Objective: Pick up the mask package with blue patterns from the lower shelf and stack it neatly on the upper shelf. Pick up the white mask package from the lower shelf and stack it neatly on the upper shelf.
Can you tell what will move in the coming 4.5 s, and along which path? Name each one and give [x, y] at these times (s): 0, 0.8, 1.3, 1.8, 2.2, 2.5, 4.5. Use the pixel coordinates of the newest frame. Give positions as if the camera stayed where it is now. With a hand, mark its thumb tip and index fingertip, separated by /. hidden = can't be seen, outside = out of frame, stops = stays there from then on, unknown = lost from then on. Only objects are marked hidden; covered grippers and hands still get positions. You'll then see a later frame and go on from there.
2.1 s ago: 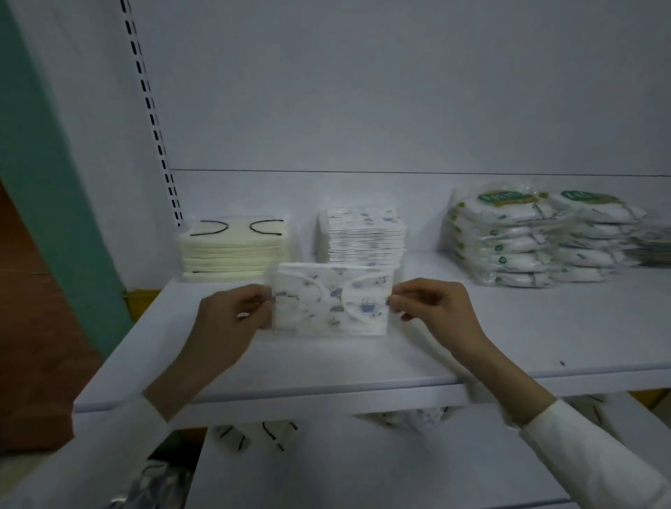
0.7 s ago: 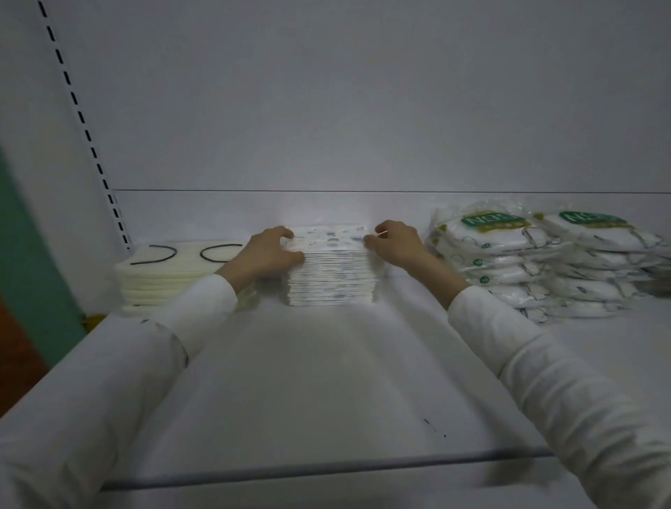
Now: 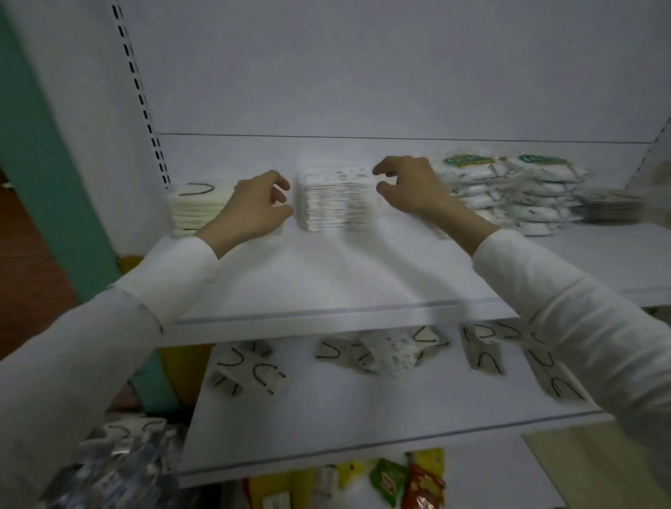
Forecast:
cream-white mask package: [250, 369] [250, 369] [250, 369] [253, 377] [258, 389] [270, 389] [360, 381]
cream-white mask package: [423, 338] [423, 338] [423, 338] [423, 338] [423, 338] [423, 338] [402, 352]
left hand: [290, 205]/[288, 188] [258, 427]/[264, 426] [241, 443]/[250, 439] [251, 444]/[261, 440] [253, 440]/[256, 434] [280, 408]/[278, 413] [340, 398]/[341, 389]
right hand: [381, 178]/[376, 166] [334, 428]/[315, 423] [291, 376]/[288, 368] [271, 388]/[283, 369] [278, 404]/[284, 390] [289, 411]/[291, 400] [405, 322]/[409, 325]

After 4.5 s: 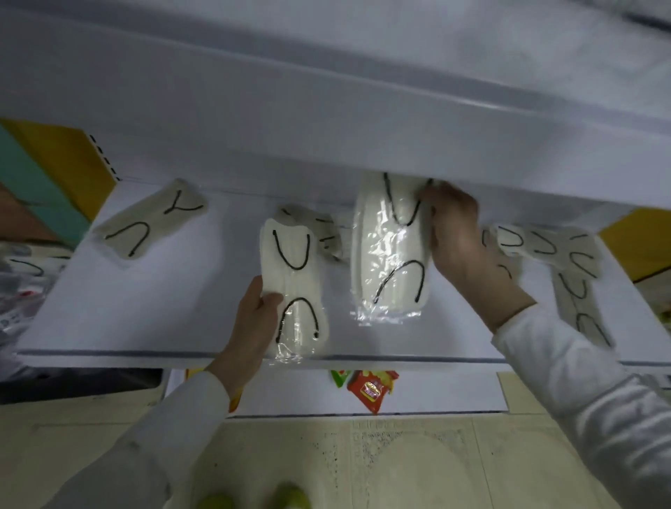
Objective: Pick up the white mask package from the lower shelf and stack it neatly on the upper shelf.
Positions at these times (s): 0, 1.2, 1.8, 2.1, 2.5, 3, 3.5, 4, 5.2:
cream-white mask package: [393, 247] [57, 319] hidden outside outside hidden outside outside outside
left hand: [278, 294]/[284, 281] outside unknown
right hand: [414, 196]/[422, 202] [107, 367]/[117, 319] unknown

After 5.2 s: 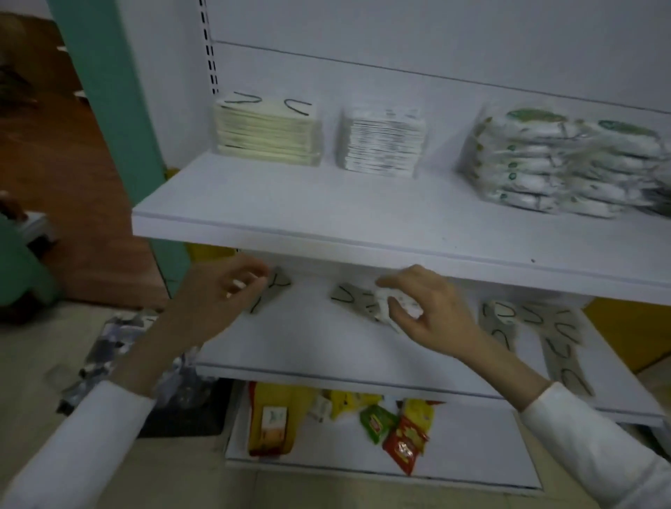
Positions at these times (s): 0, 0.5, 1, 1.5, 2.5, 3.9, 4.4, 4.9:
grey-beige mask package: [268, 288] [268, 288] [257, 286] [254, 314] [283, 341] [261, 333] [272, 328] [287, 307]
grey-beige mask package: [354, 299] [354, 299] [354, 299] [354, 299] [351, 299] [289, 343] [295, 340] [300, 317]
left hand: [270, 279]/[273, 279] [233, 370]/[239, 368] [220, 350]/[226, 345] [238, 338]/[231, 334] [278, 362]/[280, 352] [263, 338]/[263, 326] [273, 315]/[278, 306] [269, 300]/[282, 300]
right hand: [390, 295]/[379, 279] [314, 350]/[306, 347] [254, 296]/[276, 296] [266, 323]/[272, 316] [343, 296]/[353, 287] [291, 313]/[317, 281] [292, 305]/[277, 298] [313, 302]/[328, 297]

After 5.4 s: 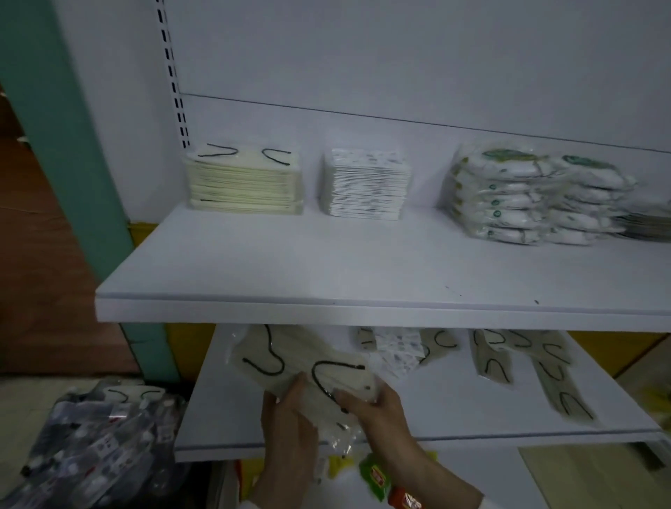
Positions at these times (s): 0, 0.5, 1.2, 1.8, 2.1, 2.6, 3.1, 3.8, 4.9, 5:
grey-beige mask package: [299, 376] [341, 270] [329, 225] [383, 221] [536, 251] outside outside [646, 209] hidden hidden
grey-beige mask package: [304, 375] [356, 278] [331, 227] [388, 219] [549, 250] outside outside [662, 204] stops
left hand: [308, 374]/[295, 355] [272, 284]/[260, 255] [274, 229]/[273, 210] [318, 218]/[320, 225] [467, 239]/[477, 229] outside outside [615, 201]/[611, 201] outside outside
right hand: [332, 392]/[339, 373] [405, 289]/[401, 269] [371, 235]/[372, 219] [451, 235]/[447, 235] [613, 274]/[610, 268] outside outside outside outside outside

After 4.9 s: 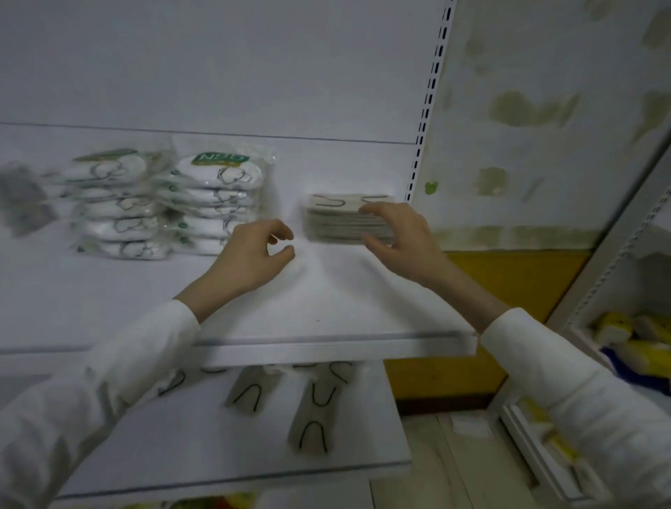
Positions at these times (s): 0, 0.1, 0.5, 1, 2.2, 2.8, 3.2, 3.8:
grey-beige mask package: [318, 416] [318, 416] [318, 416] [312, 415] [264, 437] [253, 439] [274, 453] [234, 424]
grey-beige mask package: [321, 365] [321, 365] [321, 365] [321, 365] [324, 364] [322, 407] [279, 448] [229, 423]
left hand: [291, 243]/[292, 233] [285, 266]/[288, 260] [270, 429]/[275, 431] [256, 451]/[264, 449] [257, 441]/[259, 433] [242, 431]/[249, 420] [274, 414]/[280, 419] [231, 430]/[220, 394]
right hand: [364, 232]/[361, 208] [352, 267]/[349, 240] [335, 439]/[325, 438] [312, 419]/[335, 414] [339, 365]/[349, 350] [335, 378]/[339, 385] [283, 409]/[283, 403] [275, 444]/[285, 414]

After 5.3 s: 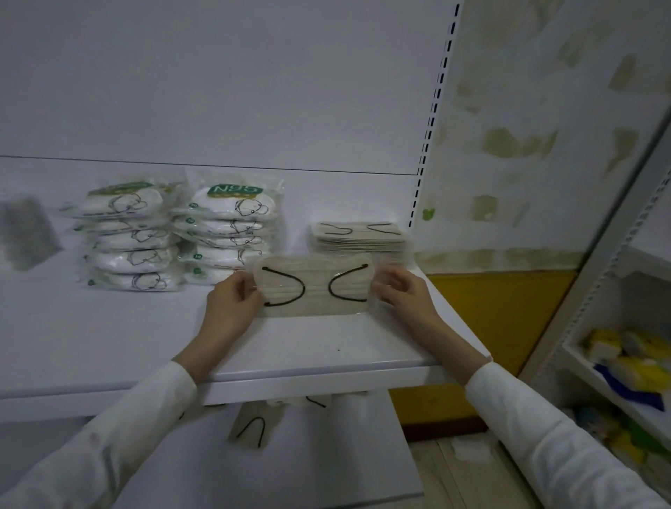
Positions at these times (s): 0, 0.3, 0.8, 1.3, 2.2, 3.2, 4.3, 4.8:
grey-beige mask package: [315, 285] [340, 272] [367, 220] [362, 229] hidden hidden hidden hidden
grey-beige mask package: [315, 285] [340, 272] [370, 215] [365, 224] [367, 235] hidden hidden hidden
cream-white mask package: [294, 394] [294, 394] [294, 394] [294, 394] [294, 394] [294, 394] [298, 413] [301, 440]
left hand: [263, 293]/[263, 291] [279, 275]/[282, 268] [323, 215]/[326, 213] [313, 222]/[316, 226] [317, 284]/[319, 278] [266, 476]/[272, 465] [286, 456]/[293, 461] [287, 478]/[289, 453]
right hand: [373, 284]/[376, 270] [397, 281]/[403, 271] [414, 215]/[421, 210] [403, 226]/[404, 225] [409, 275]/[403, 258] [335, 404]/[334, 398] [314, 402]/[316, 399] [317, 432]/[327, 414]

